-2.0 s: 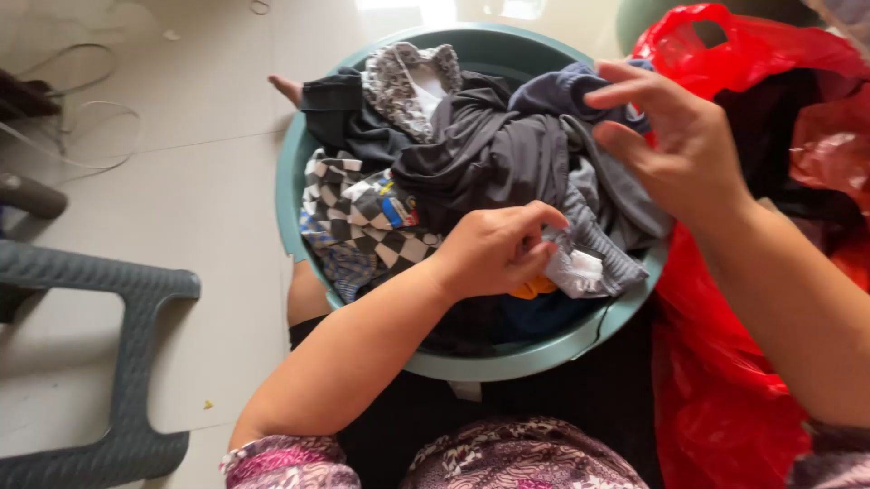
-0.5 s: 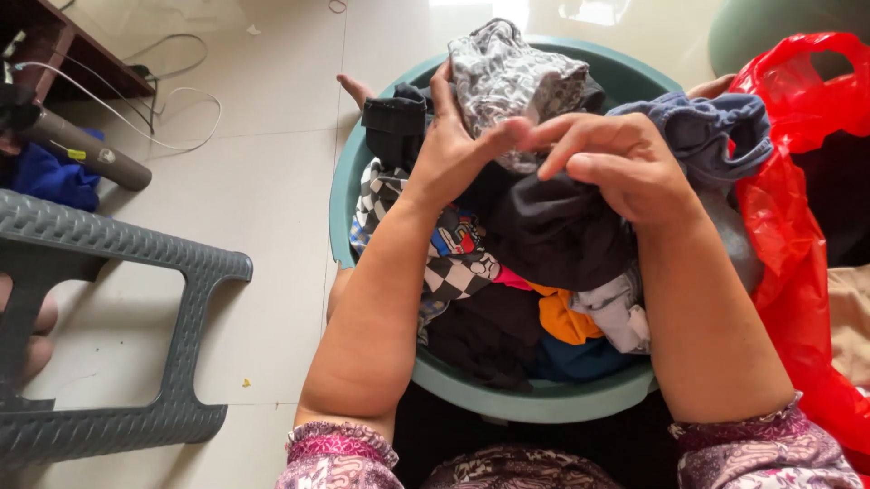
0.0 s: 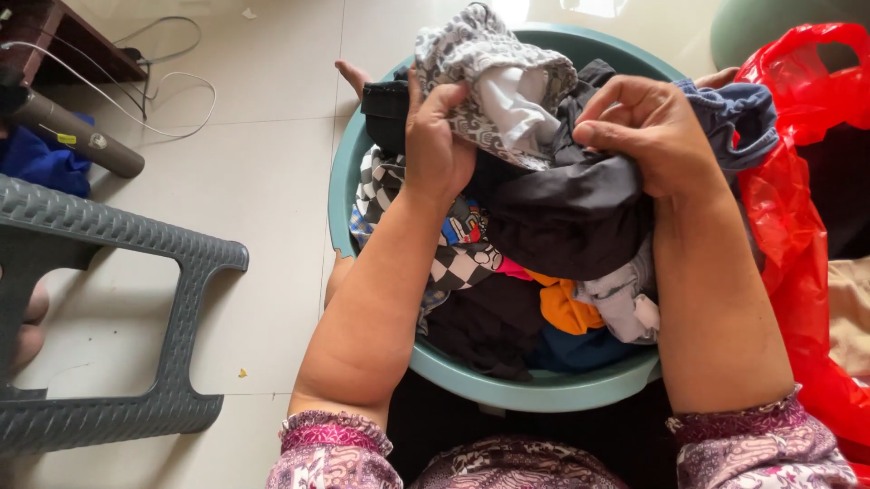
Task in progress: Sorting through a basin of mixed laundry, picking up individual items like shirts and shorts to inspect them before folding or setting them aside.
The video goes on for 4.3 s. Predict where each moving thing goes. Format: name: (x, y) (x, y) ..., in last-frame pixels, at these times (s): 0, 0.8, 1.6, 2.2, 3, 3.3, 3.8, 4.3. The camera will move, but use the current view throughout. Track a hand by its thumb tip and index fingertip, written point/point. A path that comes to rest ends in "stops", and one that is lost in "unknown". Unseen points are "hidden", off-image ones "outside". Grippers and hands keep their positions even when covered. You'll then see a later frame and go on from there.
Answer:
gray and white patterned shorts: (496, 90) (453, 95) (537, 74) (458, 75) (489, 91) (475, 80) (447, 71) (600, 165)
left hand: (456, 92)/(430, 43) (368, 91)/(380, 63) (570, 139)/(553, 118) (449, 82)/(457, 71) (522, 92)/(570, 97) (566, 113)/(544, 103) (470, 85)/(474, 71) (477, 125)/(482, 85)
right hand: (584, 136)/(590, 120) (613, 135)/(606, 124) (572, 160)/(553, 124) (580, 167)/(571, 102) (598, 138)/(594, 101) (567, 162)/(560, 116) (566, 176)/(573, 139) (822, 44)/(693, 25)

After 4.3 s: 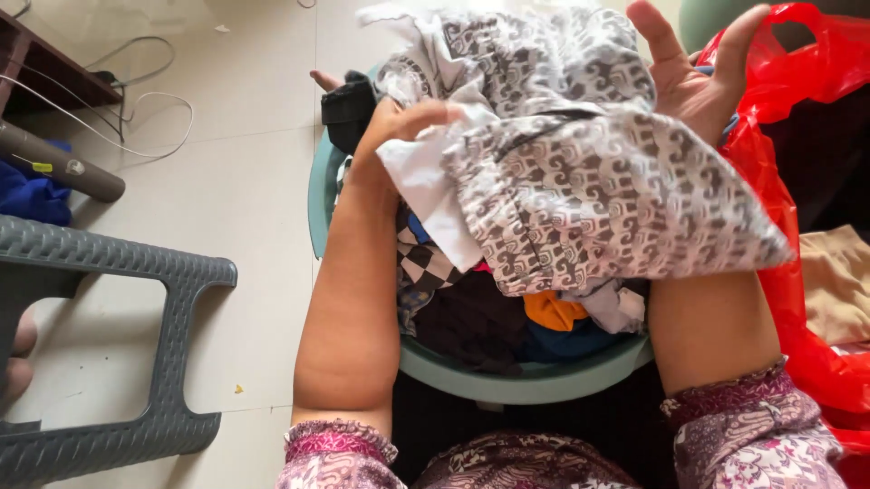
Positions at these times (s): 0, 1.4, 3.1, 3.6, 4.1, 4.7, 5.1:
left hand: (440, 125)/(443, 85) (416, 62)/(419, 55) (440, 41)/outside (497, 29)/outside (517, 75)/(529, 64) (390, 170)/(390, 150) (446, 180)/(491, 105)
right hand: (758, 21)/(636, 11) outside (533, 75)/(538, 38) unknown

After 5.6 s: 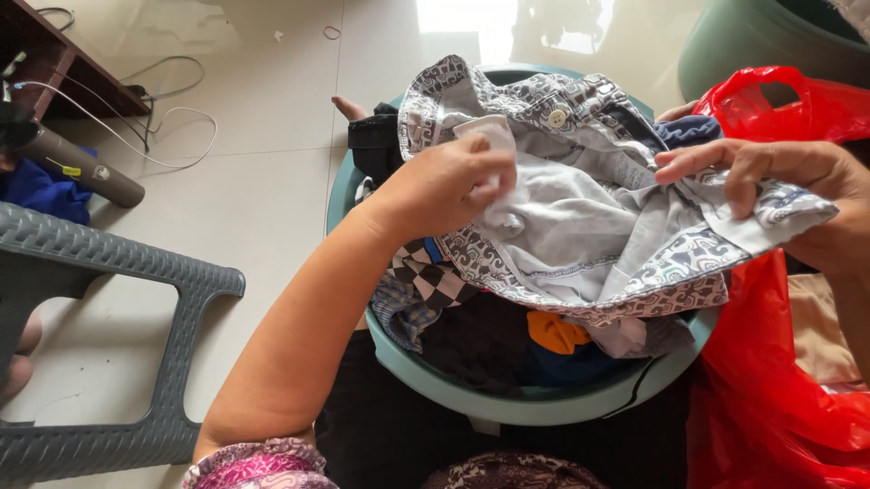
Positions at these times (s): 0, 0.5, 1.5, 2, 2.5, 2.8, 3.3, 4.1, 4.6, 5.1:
gray and white patterned shorts: (585, 197) (598, 194) (572, 193) (557, 198) (557, 212) (545, 191) (535, 168) (549, 186) (563, 196) (575, 196)
left hand: (502, 188)/(503, 185) (573, 243)/(576, 191) (521, 169)/(536, 125) (438, 106)/(421, 96) (417, 99)/(433, 67) (412, 50)/(396, 36) (322, 42)/(350, 20) (369, 72)/(365, 39) (488, 174)/(482, 149) (472, 245)/(467, 235)
right hand: (743, 233)/(757, 221) (697, 129)/(741, 116) (610, 108)/(616, 78) (537, 284)/(518, 271) (588, 131)/(603, 121) (642, 77)/(622, 60) (658, 35)/outside (748, 7)/(730, 10) (733, 98)/(754, 43) (742, 234)/(728, 232)

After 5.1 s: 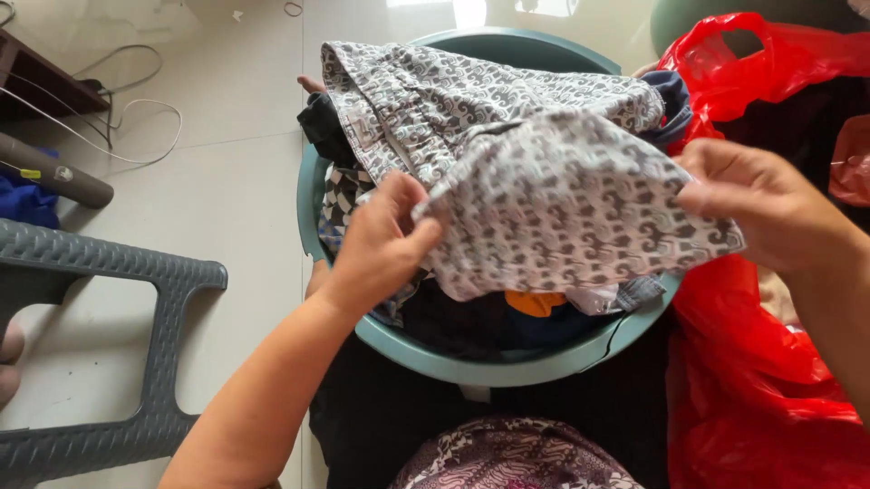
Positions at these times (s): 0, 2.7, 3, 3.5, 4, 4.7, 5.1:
gray and white patterned shorts: (530, 170) (592, 136) (523, 191) (520, 192) (520, 187) (532, 188) (524, 195)
left hand: (430, 228)/(424, 218) (381, 178)/(431, 182) (409, 163)/(431, 165) (556, 196)/(553, 149) (554, 203)/(552, 157) (558, 203)/(550, 144) (389, 139)/(375, 135)

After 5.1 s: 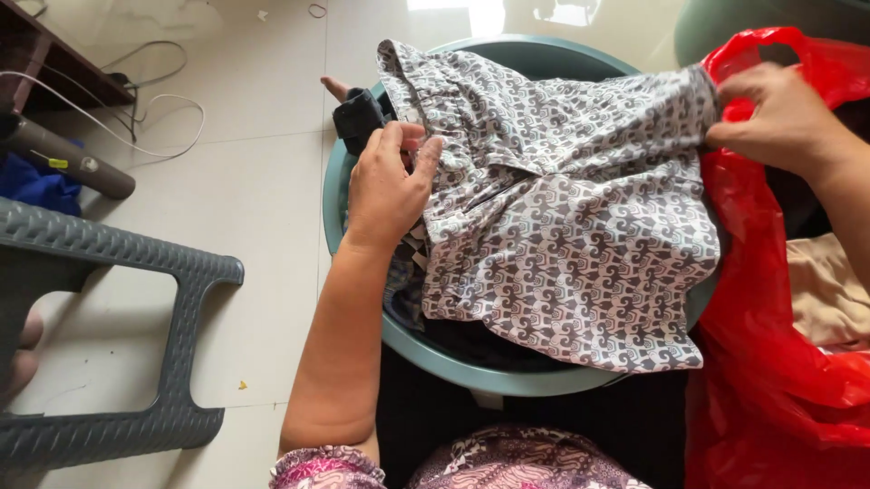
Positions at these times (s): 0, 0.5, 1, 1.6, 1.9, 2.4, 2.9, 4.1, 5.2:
gray and white patterned shorts: (564, 204) (553, 208) (545, 215) (540, 212) (539, 217) (533, 215) (539, 210) (546, 204) (555, 203)
left hand: (437, 142)/(421, 138) (459, 201)/(432, 175) (444, 111)/(430, 93) (420, 126)/(421, 105) (411, 180)/(415, 125) (435, 155)/(421, 129) (454, 142)/(452, 122) (468, 147)/(447, 111) (464, 175)/(413, 130)
right hand: (714, 130)/(711, 109) (506, 171)/(467, 141) (505, 109)/(521, 93) (491, 137)/(486, 122) (502, 124)/(500, 104) (499, 144)/(501, 123) (515, 135)/(502, 106) (488, 162)/(482, 144) (664, 187)/(687, 148)

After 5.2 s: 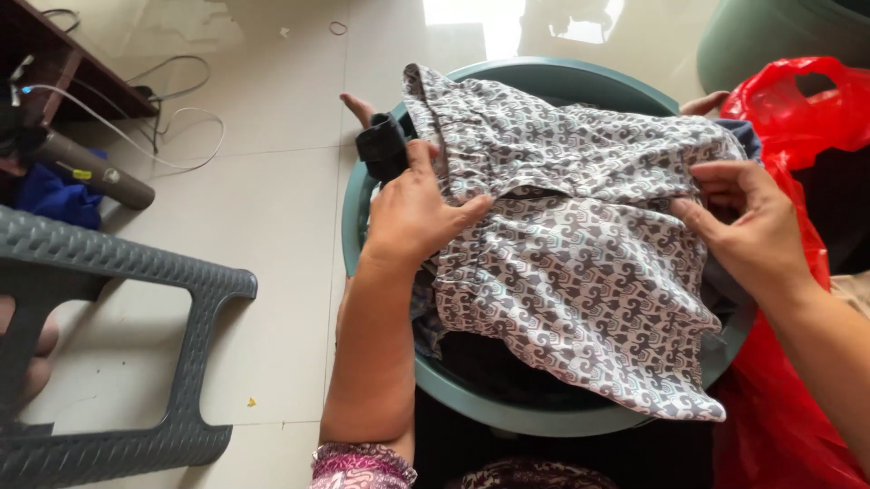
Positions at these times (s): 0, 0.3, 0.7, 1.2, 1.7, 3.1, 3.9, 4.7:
gray and white patterned shorts: (571, 224) (565, 224) (573, 225) (559, 219) (559, 218) (567, 214) (567, 213) (617, 184)
left hand: (481, 196)/(431, 153) (496, 173)/(440, 132) (490, 178)/(458, 130) (453, 165)/(445, 144) (449, 154)/(438, 133) (450, 158)/(452, 142) (509, 149)/(508, 40) (551, 140)/(462, 108)
right hand: (681, 208)/(702, 171) (675, 212)/(711, 188) (723, 200)/(730, 156) (735, 223)/(716, 170) (722, 207)/(710, 175) (714, 194)/(720, 115) (523, 171)/(512, 55) (639, 84)/(663, 31)

